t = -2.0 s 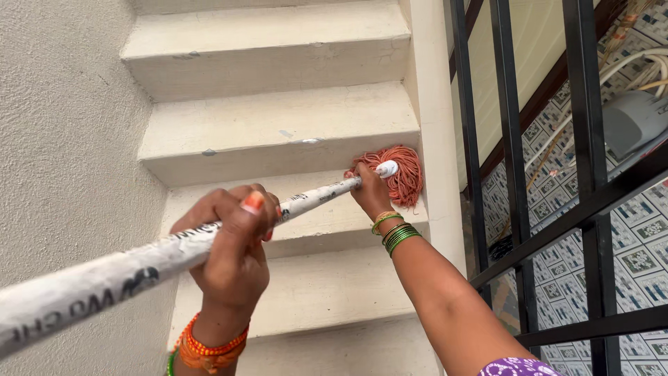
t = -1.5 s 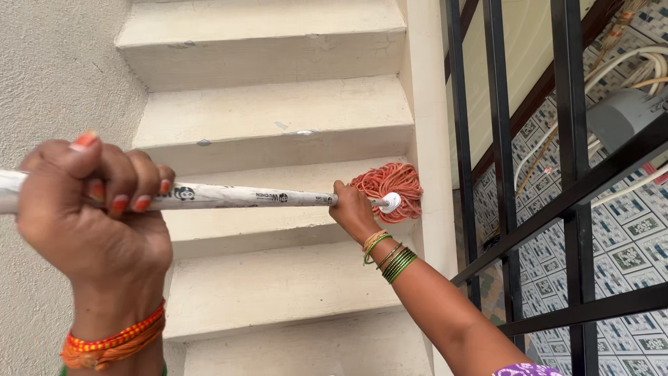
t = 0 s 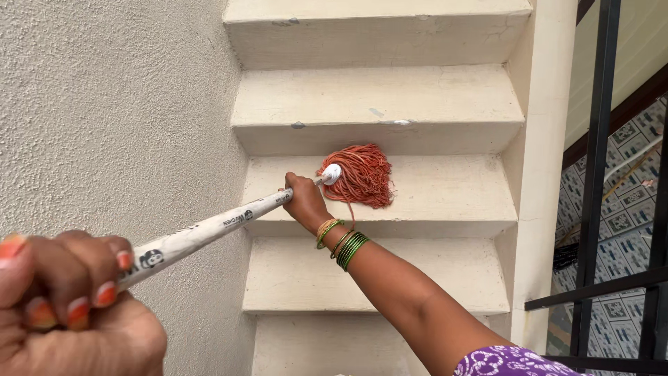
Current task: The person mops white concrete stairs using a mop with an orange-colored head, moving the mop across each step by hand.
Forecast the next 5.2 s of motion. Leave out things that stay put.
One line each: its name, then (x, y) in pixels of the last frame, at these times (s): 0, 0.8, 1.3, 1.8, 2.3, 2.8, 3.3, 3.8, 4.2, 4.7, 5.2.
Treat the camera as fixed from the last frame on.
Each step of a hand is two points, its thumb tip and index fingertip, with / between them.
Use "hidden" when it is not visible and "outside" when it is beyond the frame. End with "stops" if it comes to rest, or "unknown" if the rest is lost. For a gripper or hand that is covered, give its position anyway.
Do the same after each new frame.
orange string mop with white handle: (259, 208) (170, 229) (247, 223) (388, 231) (360, 248) (232, 267) (190, 296) (322, 229) (441, 219) (367, 228) (431, 204)
left hand: (21, 253)/(39, 310) outside/(34, 341) (12, 298)/(47, 341) (339, 260)/(339, 284) (259, 275)/(263, 301) outside outside (261, 330)/(273, 348) (405, 295)/(405, 309) (296, 368)/outside (409, 261)/(411, 267)
right hand: (279, 189)/(290, 189) (195, 218)/(199, 211) (283, 212)/(286, 208) (423, 215)/(425, 207) (400, 225)/(406, 224) (270, 226)/(273, 223) (227, 264)/(236, 252) (352, 194)/(349, 187) (470, 186)/(472, 180) (391, 181)/(392, 175) (464, 180)/(469, 175)

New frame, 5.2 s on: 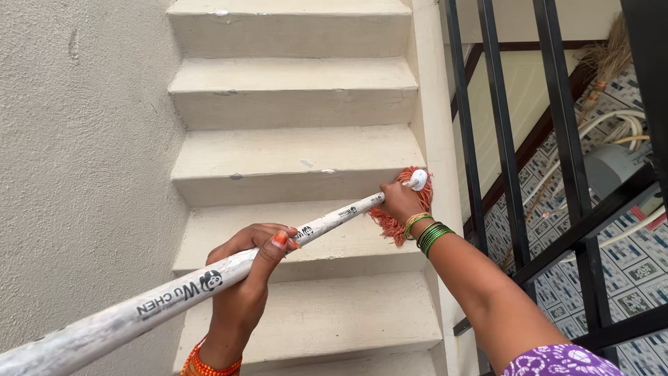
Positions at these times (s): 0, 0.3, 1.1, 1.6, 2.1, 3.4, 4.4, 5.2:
orange string mop with white handle: (339, 217) (261, 228) (150, 248) (144, 261) (122, 242) (303, 210) (271, 232) (143, 295)
left hand: (284, 237)/(292, 247) (120, 290)/(136, 312) (39, 332)/(54, 350) (19, 353)/outside outside (231, 232)/(239, 242) (172, 242)/(177, 263) outside
right hand: (382, 204)/(384, 199) (311, 206)/(313, 204) (198, 218)/(193, 211) (198, 224)/(197, 218) (192, 214)/(196, 210) (354, 196)/(357, 192) (319, 216)/(318, 216) (174, 282)/(178, 272)

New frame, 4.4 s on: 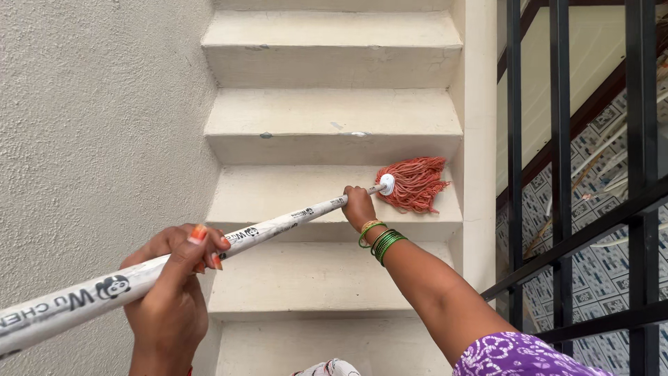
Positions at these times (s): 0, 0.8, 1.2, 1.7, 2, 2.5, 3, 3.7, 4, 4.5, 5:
orange string mop with white handle: (299, 217) (164, 269) (243, 231) (350, 176) (339, 180) (341, 186) (322, 196) (296, 193) (232, 202) (156, 238) (163, 220)
left hand: (196, 236)/(201, 262) outside (25, 278)/(44, 299) (313, 164)/(311, 186) (273, 155)/(273, 179) (287, 178)/(294, 199) (222, 193)/(234, 205) (221, 194)/(228, 206) (138, 216)/(151, 235) (54, 288)/(64, 309) (13, 232)/(28, 261)
right hand: (347, 198)/(346, 197) (195, 253)/(199, 243) (283, 222)/(285, 216) (387, 175)/(389, 172) (375, 177)/(378, 176) (375, 175)/(382, 173) (355, 186)/(368, 187) (337, 173)/(344, 174) (262, 178)/(277, 180) (188, 216)/(188, 208) (216, 210)/(218, 201)

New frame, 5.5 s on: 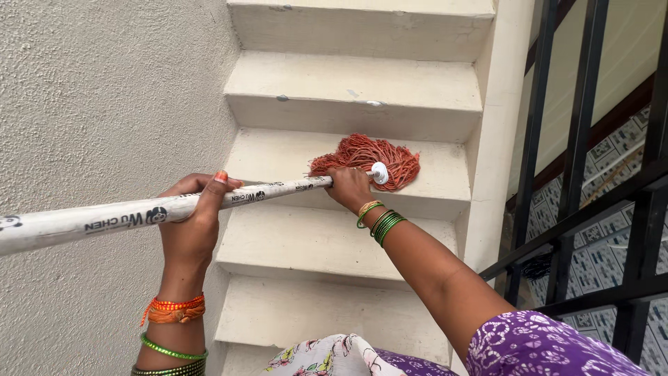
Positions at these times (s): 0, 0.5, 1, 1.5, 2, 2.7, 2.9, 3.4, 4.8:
orange string mop with white handle: (284, 188) (350, 196) (370, 200) (373, 197) (364, 193) (372, 199) (378, 200) (366, 186) (298, 254)
left hand: (221, 175)/(231, 188) (313, 193)/(326, 197) (347, 194)/(360, 201) (365, 191)/(354, 219) (351, 193)/(339, 220) (364, 197)/(348, 228) (371, 208)/(356, 233) (332, 189)/(334, 218) (225, 289)/(215, 333)
right hand: (327, 186)/(331, 179) (390, 198)/(394, 189) (389, 198)/(396, 191) (393, 191)/(397, 191) (386, 183)/(393, 180) (389, 185)/(396, 189) (395, 183)/(401, 181) (391, 162)/(398, 165) (337, 218)/(349, 223)

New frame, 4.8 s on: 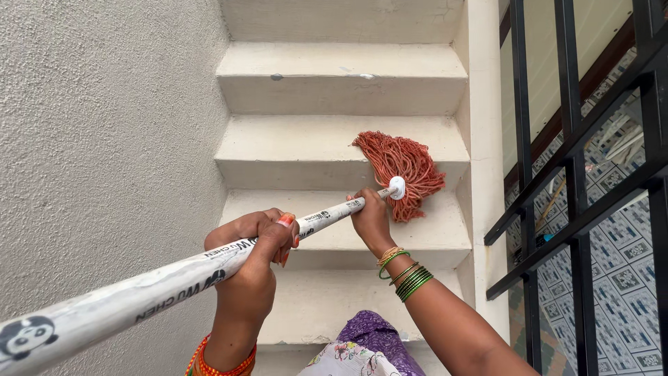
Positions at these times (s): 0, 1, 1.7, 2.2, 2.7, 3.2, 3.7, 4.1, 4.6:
orange string mop with white handle: (324, 218) (296, 255) (343, 238) (387, 235) (286, 220) (256, 225) (385, 234) (371, 225) (297, 207)
left hand: (283, 222)/(280, 256) (241, 244)/(245, 280) (337, 224)/(336, 260) (367, 262)/(368, 284) (234, 273)/(238, 302) (199, 281)/(203, 305) (363, 273)/(366, 273) (343, 258)/(348, 250) (267, 235)/(276, 228)
right hand: (348, 197)/(358, 201) (331, 240)/(335, 241) (352, 234)/(356, 234) (413, 218)/(418, 212) (322, 192)/(324, 189) (292, 195)/(297, 186) (418, 212)/(418, 208) (401, 207)/(407, 200) (331, 193)/(341, 191)

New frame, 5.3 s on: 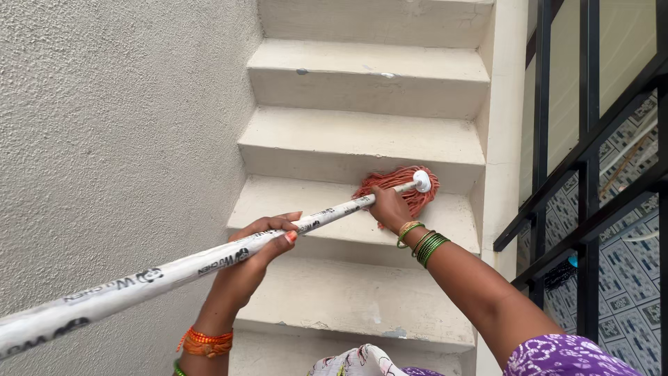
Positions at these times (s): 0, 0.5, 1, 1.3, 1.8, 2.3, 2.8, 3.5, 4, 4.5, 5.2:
orange string mop with white handle: (329, 215) (305, 215) (224, 198) (223, 200) (304, 208) (367, 217) (343, 214) (375, 228) (380, 225) (370, 231) (256, 217)
left hand: (291, 234)/(295, 230) (268, 248)/(269, 242) (190, 233)/(190, 231) (202, 227)/(202, 227) (281, 236)/(277, 231) (350, 241)/(347, 239) (294, 186)/(301, 212) (376, 228)/(357, 251) (353, 229)/(354, 256) (354, 232)/(351, 259) (237, 228)/(241, 244)
right hand: (367, 204)/(372, 199) (346, 196)/(349, 193) (254, 180)/(256, 174) (248, 176)/(245, 171) (328, 197)/(331, 189) (402, 210)/(414, 203) (367, 225)/(380, 217) (388, 218)/(389, 214) (394, 214)/(396, 212) (377, 216)/(394, 206) (258, 207)/(270, 195)

